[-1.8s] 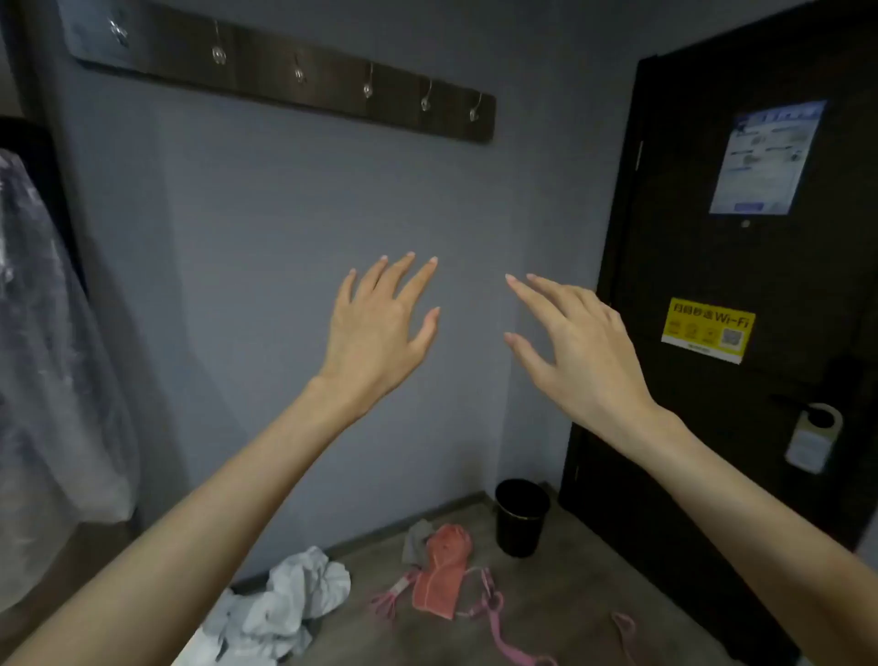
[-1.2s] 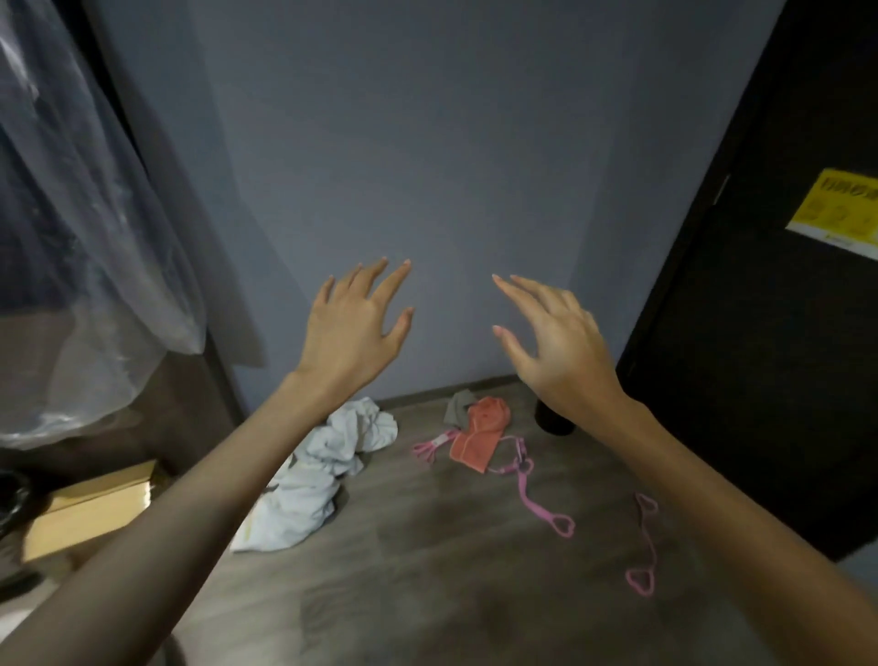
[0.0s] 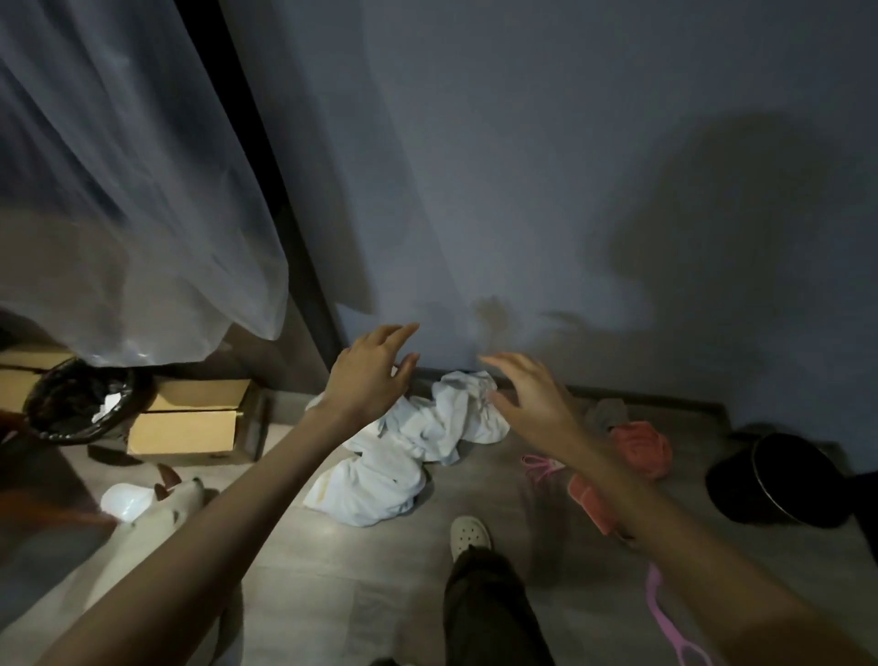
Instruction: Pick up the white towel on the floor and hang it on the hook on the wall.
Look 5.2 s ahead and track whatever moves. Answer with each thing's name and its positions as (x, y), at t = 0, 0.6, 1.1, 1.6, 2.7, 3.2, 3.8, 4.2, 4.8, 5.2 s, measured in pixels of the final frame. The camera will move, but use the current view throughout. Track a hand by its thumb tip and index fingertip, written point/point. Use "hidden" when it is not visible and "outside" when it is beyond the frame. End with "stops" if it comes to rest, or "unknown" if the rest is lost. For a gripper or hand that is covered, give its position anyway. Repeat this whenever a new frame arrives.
white towel: (450, 415) (450, 415) (444, 418) (432, 412) (498, 169) (521, 162) (450, 198) (444, 174) (469, 116) outside
left hand: (416, 354)/(414, 321) (409, 362)/(403, 347) (416, 442)/(426, 417) (411, 398)/(409, 400) outside outside outside outside outside outside
right hand: (495, 393)/(485, 357) (457, 384)/(450, 365) (450, 430)/(440, 418) (446, 400)/(446, 398) outside outside outside outside outside outside

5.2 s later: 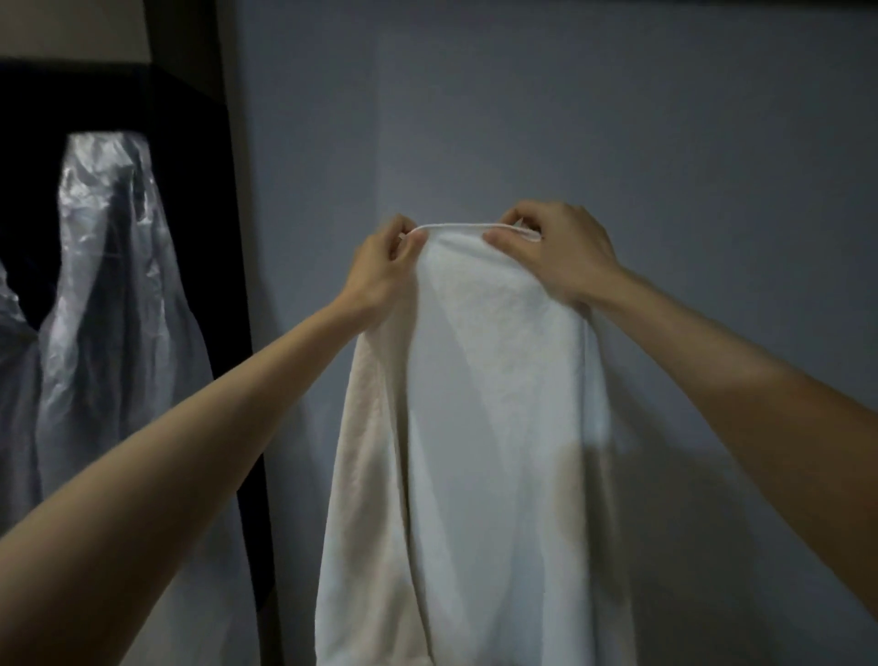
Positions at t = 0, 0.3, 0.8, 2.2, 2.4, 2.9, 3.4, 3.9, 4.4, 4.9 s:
white towel: (473, 453) (465, 330) (441, 184) (351, 120) (349, 135) (347, 160) (290, 499) stops
left hand: (420, 231)/(419, 248) (428, 124)/(425, 143) outside outside outside outside (395, 82)/(379, 27) (452, 349)/(441, 281) outside outside
right hand: (489, 227)/(500, 232) (503, 117)/(510, 134) outside outside outside outside (458, 113)/(445, 69) (550, 383)/(522, 329) outside outside

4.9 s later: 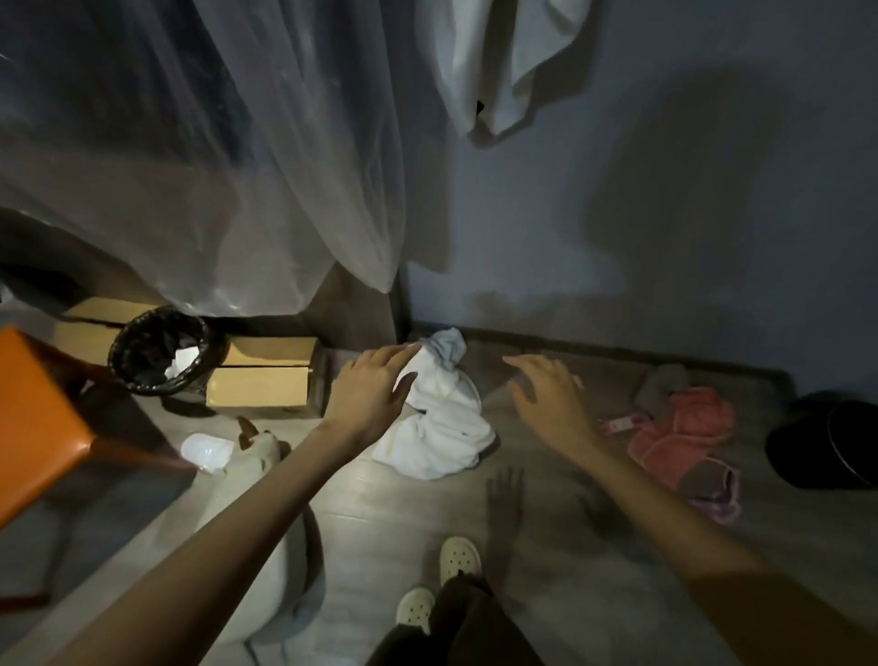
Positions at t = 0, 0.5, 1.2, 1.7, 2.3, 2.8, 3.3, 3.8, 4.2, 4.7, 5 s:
white towel with gold lettering: (436, 412) (436, 412) (433, 413) (432, 412) (462, 349) (590, 310) (625, 365) (673, 367) (629, 328) (724, 195) outside
left hand: (413, 372)/(417, 341) (442, 390)/(446, 372) (445, 422)/(438, 413) (433, 409)/(430, 410) (464, 287)/(458, 292) (651, 39)/(616, 56) (612, 161)/(603, 145) (765, 146)/(752, 161) (793, 9)/(761, 45) outside unknown
right hand: (514, 385)/(506, 357) (499, 404)/(497, 393) (457, 411)/(451, 395) (457, 413)/(460, 413) (509, 296)/(525, 305) (676, 207)/(682, 240) (762, 110)/(821, 136) (823, 127)/(841, 169) (793, 164)/(799, 188) outside unknown

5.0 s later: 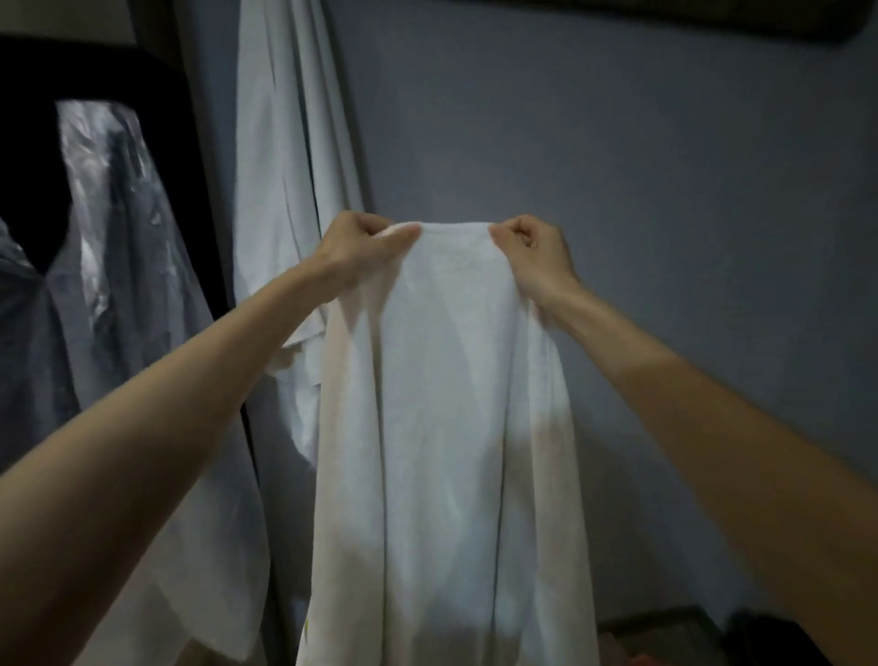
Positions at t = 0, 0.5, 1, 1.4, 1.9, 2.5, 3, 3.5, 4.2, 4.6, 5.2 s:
white towel with gold lettering: (446, 446) (467, 256) (445, 156) (436, 114) (421, 77) (417, 92) (422, 114) (419, 139) (422, 211) (435, 250) (432, 254)
left hand: (414, 224)/(399, 254) (437, 51)/(428, 63) outside outside outside outside outside (417, 48)/(397, 5) (419, 167)/(391, 139) (437, 219)/(420, 206) (443, 280)/(417, 251)
right hand: (491, 228)/(489, 238) (482, 70)/(488, 89) outside outside outside outside outside (430, 31)/outside (429, 159)/(441, 129) (440, 219)/(447, 195) (476, 275)/(471, 242)

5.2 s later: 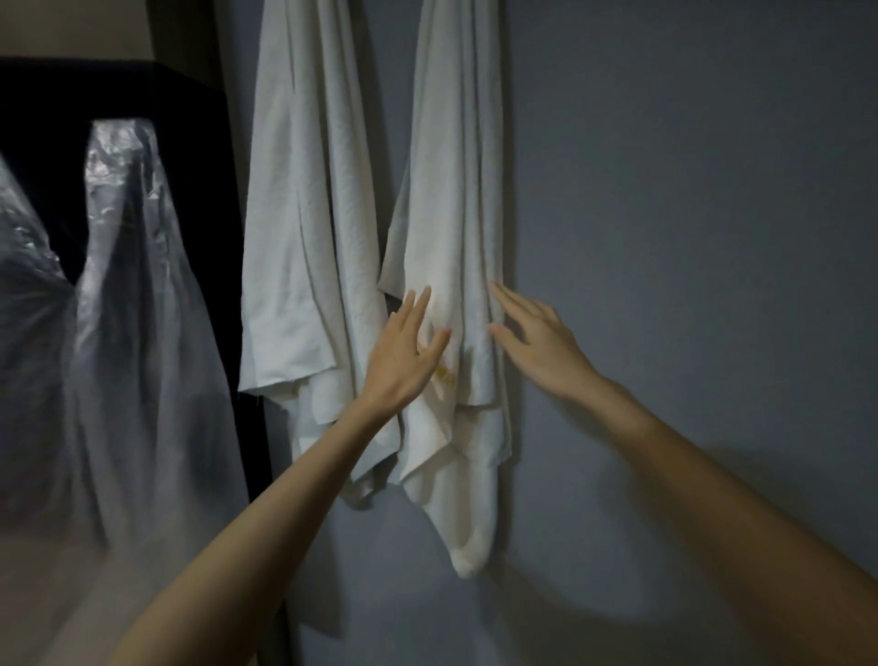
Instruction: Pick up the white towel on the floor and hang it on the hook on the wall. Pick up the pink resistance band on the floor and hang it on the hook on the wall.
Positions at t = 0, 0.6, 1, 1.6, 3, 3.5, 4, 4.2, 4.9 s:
left hand: (449, 326)/(425, 286) (549, 622)/(553, 518) outside unknown
right hand: (493, 324)/(493, 280) outside/(661, 577) unknown

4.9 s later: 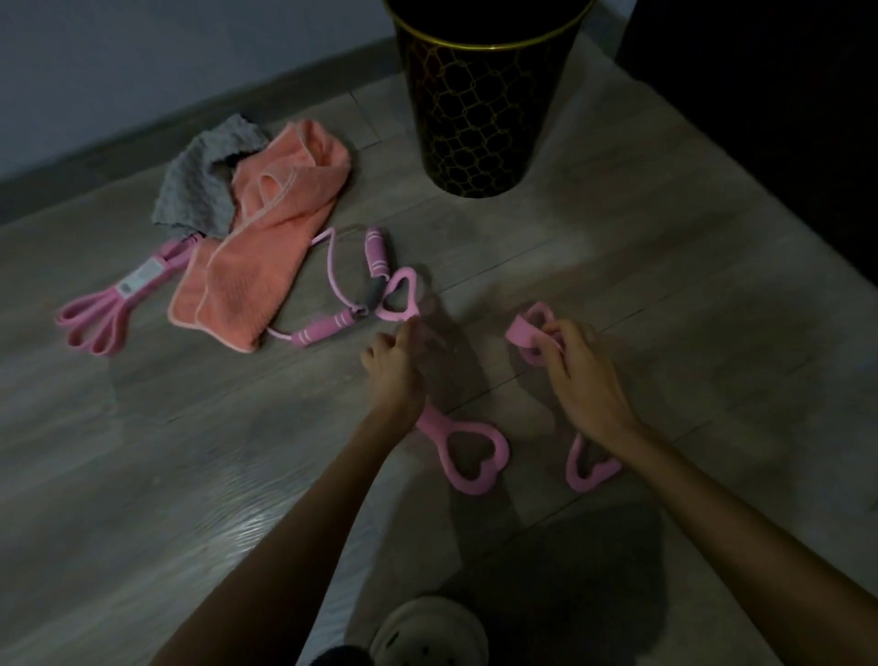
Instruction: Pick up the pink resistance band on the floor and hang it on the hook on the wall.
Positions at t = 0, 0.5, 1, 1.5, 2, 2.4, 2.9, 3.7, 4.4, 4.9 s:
pink resistance band with heart handles: (527, 334) outside hidden hidden hidden hidden hidden hidden hidden hidden
pink resistance band with heart handles: (423, 398) outside hidden hidden hidden hidden hidden hidden hidden hidden
left hand: (408, 357)/(411, 313) outside unknown
right hand: (541, 339)/(540, 337) outside unknown

